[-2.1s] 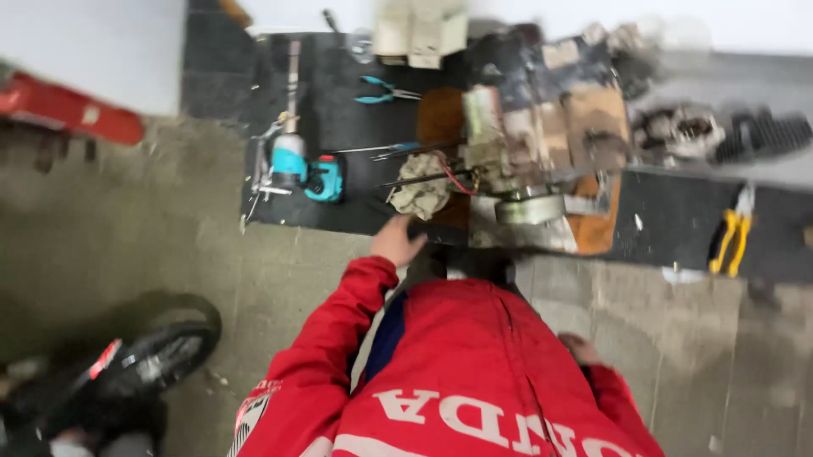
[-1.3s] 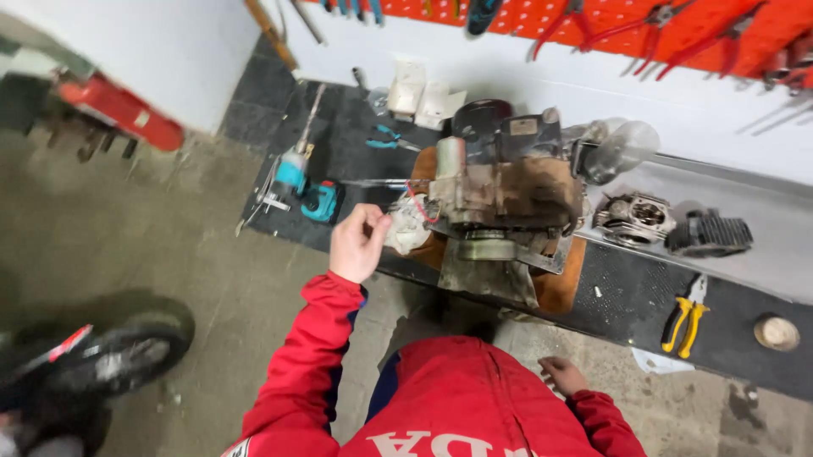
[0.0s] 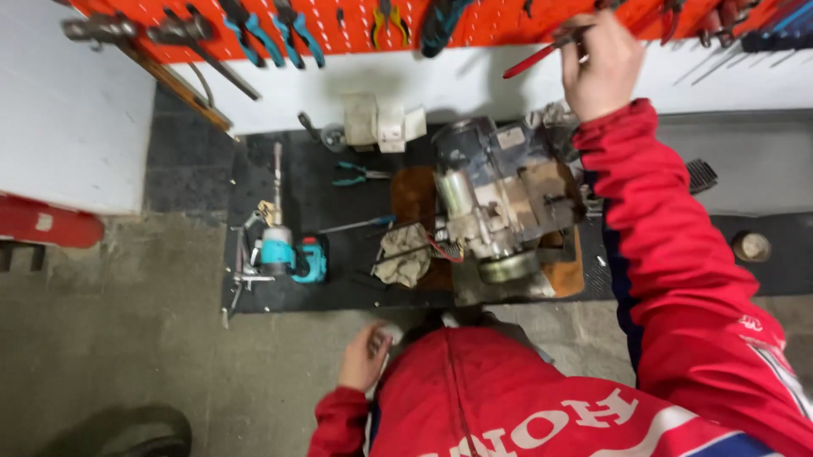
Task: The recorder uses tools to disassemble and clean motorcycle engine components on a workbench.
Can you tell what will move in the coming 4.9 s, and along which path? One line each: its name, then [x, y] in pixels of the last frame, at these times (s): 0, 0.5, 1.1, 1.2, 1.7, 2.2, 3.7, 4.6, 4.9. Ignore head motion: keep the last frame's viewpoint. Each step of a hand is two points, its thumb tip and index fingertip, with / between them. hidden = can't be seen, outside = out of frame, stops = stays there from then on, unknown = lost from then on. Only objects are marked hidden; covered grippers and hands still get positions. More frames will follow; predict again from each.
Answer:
red-handled circlip pliers: [549, 49] [505, 340] [571, 340] [574, 339] [587, 332] [593, 326] [592, 326] [589, 331] [579, 326]
left hand: [389, 341]/[383, 325] [522, 354]/[518, 336] [572, 361]/[582, 345] [574, 359]/[585, 342] [581, 356]/[591, 338] [588, 352]/[602, 335] [584, 350]/[591, 334] [584, 348]/[588, 334] [565, 331]/[559, 320]
right hand: [572, 46]/[573, 42] [515, 321]/[529, 316] [553, 307]/[537, 302] [557, 305]/[542, 300] [573, 304]/[557, 298] [574, 300]/[563, 291] [584, 307]/[572, 294] [581, 314]/[569, 299] [577, 330]/[571, 295]

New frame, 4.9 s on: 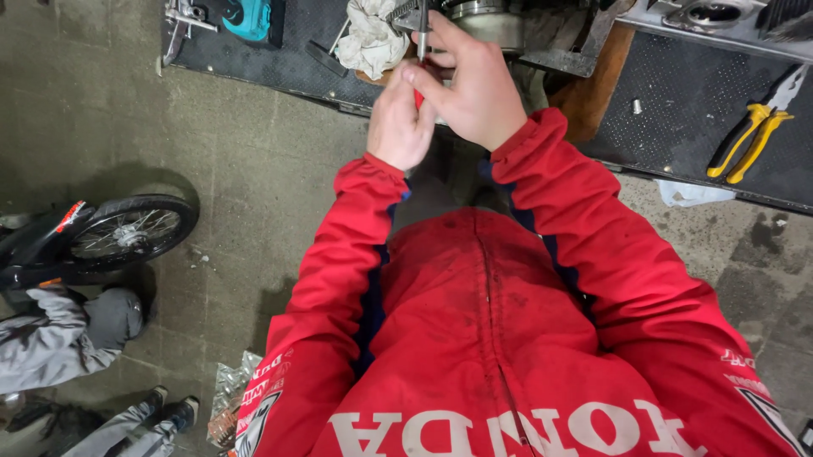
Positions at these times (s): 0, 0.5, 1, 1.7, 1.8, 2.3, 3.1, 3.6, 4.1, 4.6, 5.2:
red-handled circlip pliers: [420, 70] [417, 63] [412, 102] [403, 85] [404, 83] [417, 109] outside hidden hidden hidden hidden
left hand: [428, 93]/[426, 76] [419, 87]/[417, 67] [432, 101]/[428, 77] [410, 125]/[393, 70] [409, 123]/[394, 69] [410, 142]/[401, 89] outside outside outside outside outside
right hand: [409, 72]/[417, 6] [411, 53]/[419, 19] [389, 77]/[408, 57] [399, 69]/[394, 44] [401, 67]/[394, 43] [418, 86]/[409, 66] [554, 247]/[565, 239] [538, 245]/[540, 238] [516, 208]/[519, 206] [492, 244]/[500, 241] [511, 234]/[521, 230]

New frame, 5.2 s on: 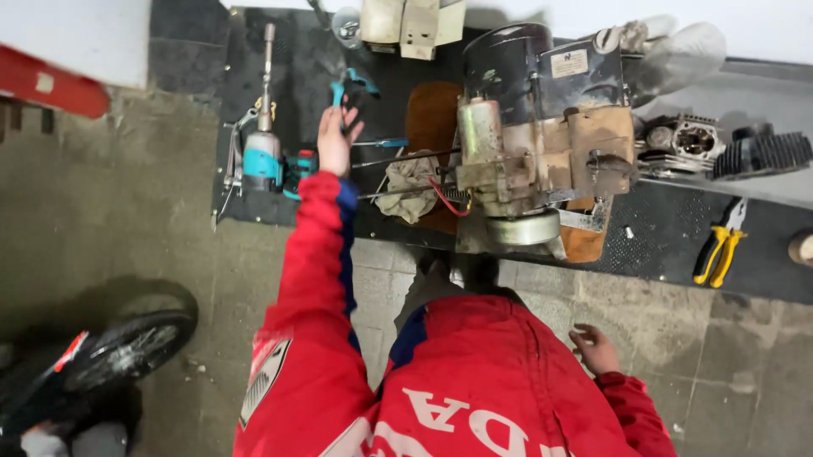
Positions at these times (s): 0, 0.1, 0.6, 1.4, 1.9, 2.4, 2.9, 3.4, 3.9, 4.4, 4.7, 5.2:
teal-handled needle-nose pliers: [348, 84] [327, 136] [472, 247] [490, 246] [488, 241] [491, 257] [526, 305] [571, 322] [568, 318] [556, 322] [548, 316] [540, 307]
left hand: [337, 112]/[341, 104] [331, 151]/[335, 137] [493, 280]/[491, 271] [521, 282]/[515, 272] [515, 269]/[496, 265] [511, 280]/[496, 275] [542, 326]/[529, 321] [582, 341]/[568, 334] [575, 336]/[561, 327] [556, 336]/[542, 326] [546, 329]/[533, 319] [541, 319]/[533, 312]
right hand: [572, 334]/[575, 327] [571, 322]/[574, 313] [575, 308]/[574, 299] [574, 309]/[573, 302] [575, 306]/[573, 299] [577, 308]/[575, 302] [574, 299]/[569, 292] [606, 291]/[600, 285] [639, 237]/[636, 235] [622, 169]/[618, 165] [629, 172]/[624, 170] [614, 241]/[614, 243]

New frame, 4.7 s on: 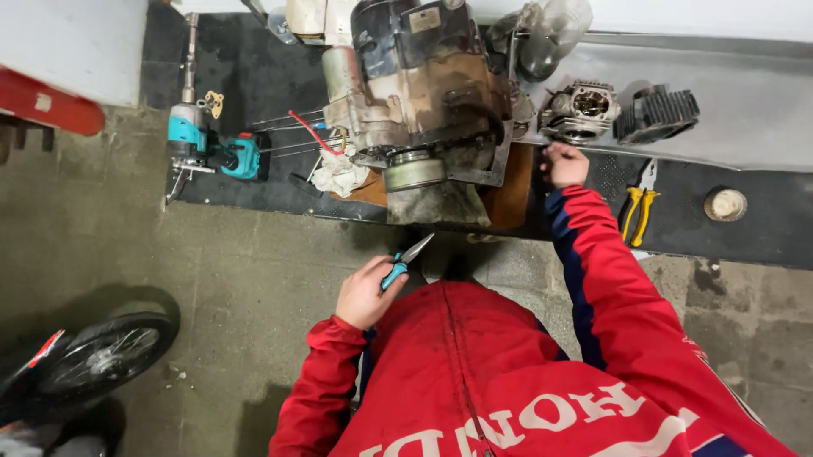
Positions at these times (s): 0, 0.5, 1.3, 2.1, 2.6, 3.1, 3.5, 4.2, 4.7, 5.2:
teal-handled needle-nose pliers: [403, 263] [386, 250] [371, 253] [282, 200] [264, 139] [269, 116] [262, 110] stops
left hand: [404, 278]/[397, 270] [398, 267]/[393, 260] [380, 266]/[379, 268] [300, 217]/[298, 215] [287, 160]/[277, 154] [294, 144]/[284, 130] [329, 147]/[330, 138] [352, 125]/[347, 116] [346, 123]/[335, 114] [310, 115]/[309, 103]
right hand: [552, 146]/[548, 145] [530, 214]/[532, 218] [516, 292]/[518, 290] [484, 280]/[485, 281] [438, 260]/[444, 259] [452, 284]/[459, 286] [449, 285]/[457, 285] [479, 295]/[486, 295] [482, 286]/[489, 285] [476, 278]/[482, 277]

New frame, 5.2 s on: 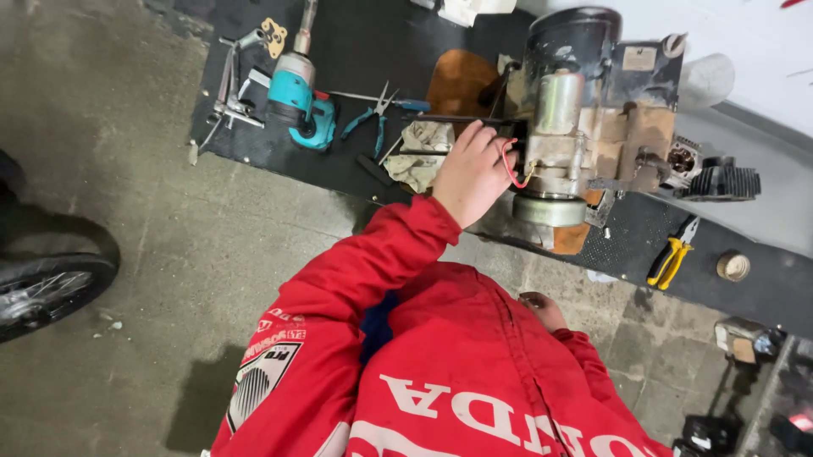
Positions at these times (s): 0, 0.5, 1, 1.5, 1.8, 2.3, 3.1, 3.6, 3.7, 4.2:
dirty white rag: [419, 155] [419, 155] [419, 155] [429, 162] [441, 179] [472, 246] [460, 225] [454, 224] [458, 227] [445, 235]
left hand: [506, 171]/[509, 157] [508, 164]/[498, 159] [498, 176]/[499, 154] [424, 160]/[435, 140] [428, 177]/[428, 160] [460, 243]/[472, 228] [457, 242]/[450, 233] [433, 208]/[437, 200] [440, 212]/[444, 203] [453, 219]/[449, 207]
right hand: [521, 299]/[521, 296] [515, 294]/[512, 291] [513, 290]/[511, 288] [506, 296]/[505, 294] [505, 296]/[504, 294] [479, 253]/[471, 245] [470, 230]/[463, 224] [478, 249]/[475, 241] [479, 249]/[475, 240] [503, 265]/[501, 249]

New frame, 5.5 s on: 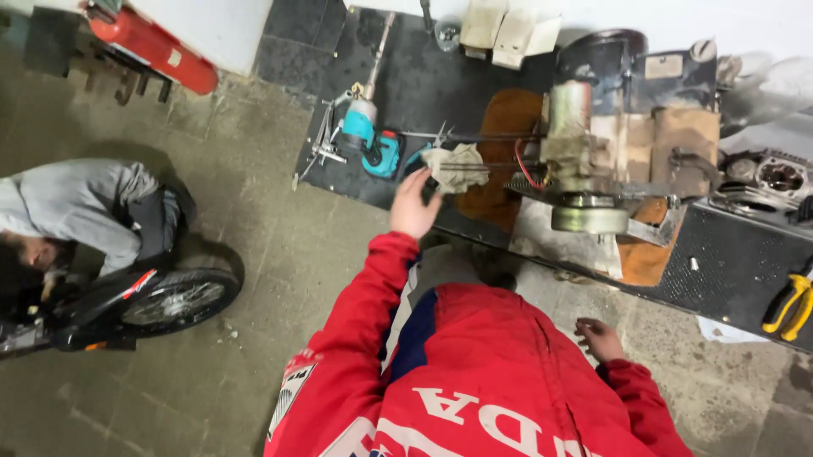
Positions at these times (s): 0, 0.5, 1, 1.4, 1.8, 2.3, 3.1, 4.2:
long thin socket extension: [380, 51] [400, 57] [392, 66] [410, 80] stops
thick socket with extension: [427, 15] [427, 15] [427, 15] [427, 15] [431, 17] [427, 49] [449, 4] hidden
left hand: [437, 192]/[428, 171] [394, 91]/[399, 102] [393, 81]/[391, 91] [416, 37]/[404, 14] [427, 7]/[428, 1] [403, 21]/outside [443, 39]/[443, 12] unknown
right hand: [580, 324]/[576, 321] [538, 301]/[538, 297] [521, 327]/[521, 325] [511, 368]/[516, 365] [510, 364]/[515, 362] [485, 250]/[490, 239] [505, 267]/[513, 258] outside

